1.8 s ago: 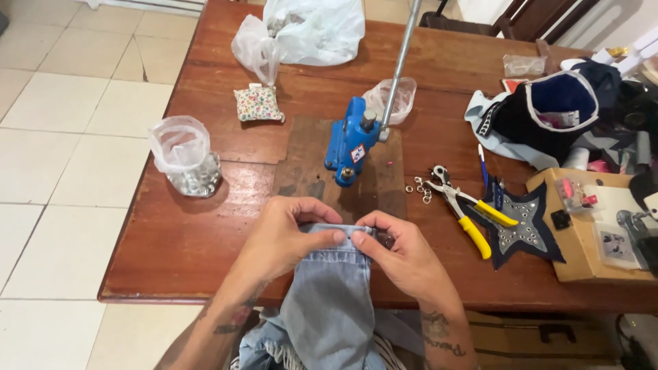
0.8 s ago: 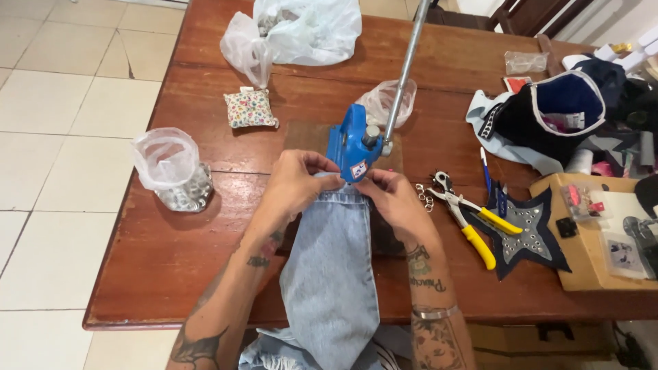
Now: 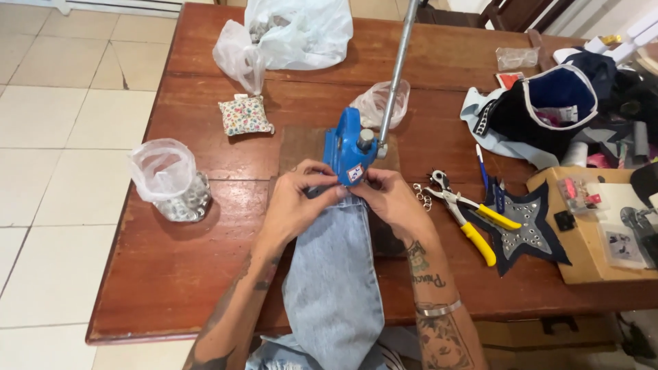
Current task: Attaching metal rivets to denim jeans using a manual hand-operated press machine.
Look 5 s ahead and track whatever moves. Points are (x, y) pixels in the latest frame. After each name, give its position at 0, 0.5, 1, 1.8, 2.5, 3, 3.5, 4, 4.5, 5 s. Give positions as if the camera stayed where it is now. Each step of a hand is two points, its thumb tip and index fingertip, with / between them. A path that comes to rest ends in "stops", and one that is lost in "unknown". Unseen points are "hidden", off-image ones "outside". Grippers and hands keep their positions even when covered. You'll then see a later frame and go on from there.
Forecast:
light blue denim jeans: (333, 280) (333, 285) (338, 280) (331, 260) (331, 260) (331, 260) (333, 271) (329, 286) (321, 327) (324, 338)
blue hand press's metal lever: (402, 53) (402, 53) (387, 47) (374, 242) hidden hidden (410, 30) (403, 60) stops
left hand: (343, 197)/(343, 182) (344, 201)/(340, 183) (342, 196)/(340, 183) (325, 142)/(341, 145) (356, 99)/(360, 138) (352, 84)/(369, 103) (329, 171)/(331, 180) (334, 211)/(334, 212) (339, 274)/(333, 272) (346, 291)/(335, 291)
right hand: (334, 183)/(344, 193) (348, 189)/(350, 172) outside (348, 304)/(370, 344) unknown

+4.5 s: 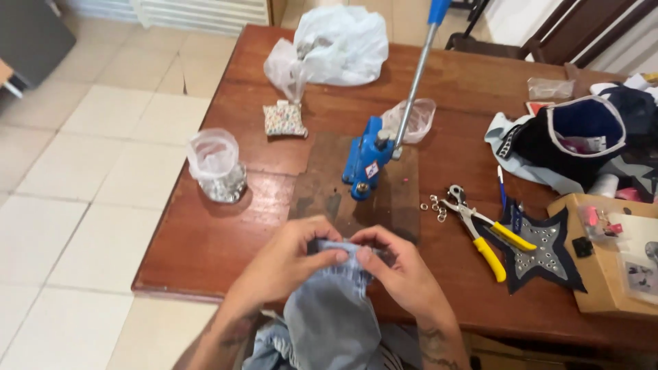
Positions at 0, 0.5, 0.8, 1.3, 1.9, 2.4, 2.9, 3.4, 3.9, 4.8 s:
light blue denim jeans: (329, 313) (330, 325) (336, 326) (334, 328) (327, 320) (335, 323) (336, 331) (337, 337) (330, 334) (337, 294)
left hand: (347, 252)/(343, 250) (352, 267)/(342, 267) (352, 273)/(347, 271) (355, 284)/(345, 281) (337, 260)/(340, 262) (342, 259)/(343, 267) (347, 266)/(347, 272) (350, 272)/(349, 273) (347, 282)/(343, 276) (311, 279)/(312, 283)
right hand: (355, 250)/(351, 246) (353, 266)/(359, 250) (356, 276)/(358, 252) (439, 230)/(437, 213) (345, 261)/(343, 266) (347, 269)/(348, 269) (354, 277)/(365, 275) (356, 272)/(354, 271) (348, 270)/(348, 270) (213, 164)/(213, 165)

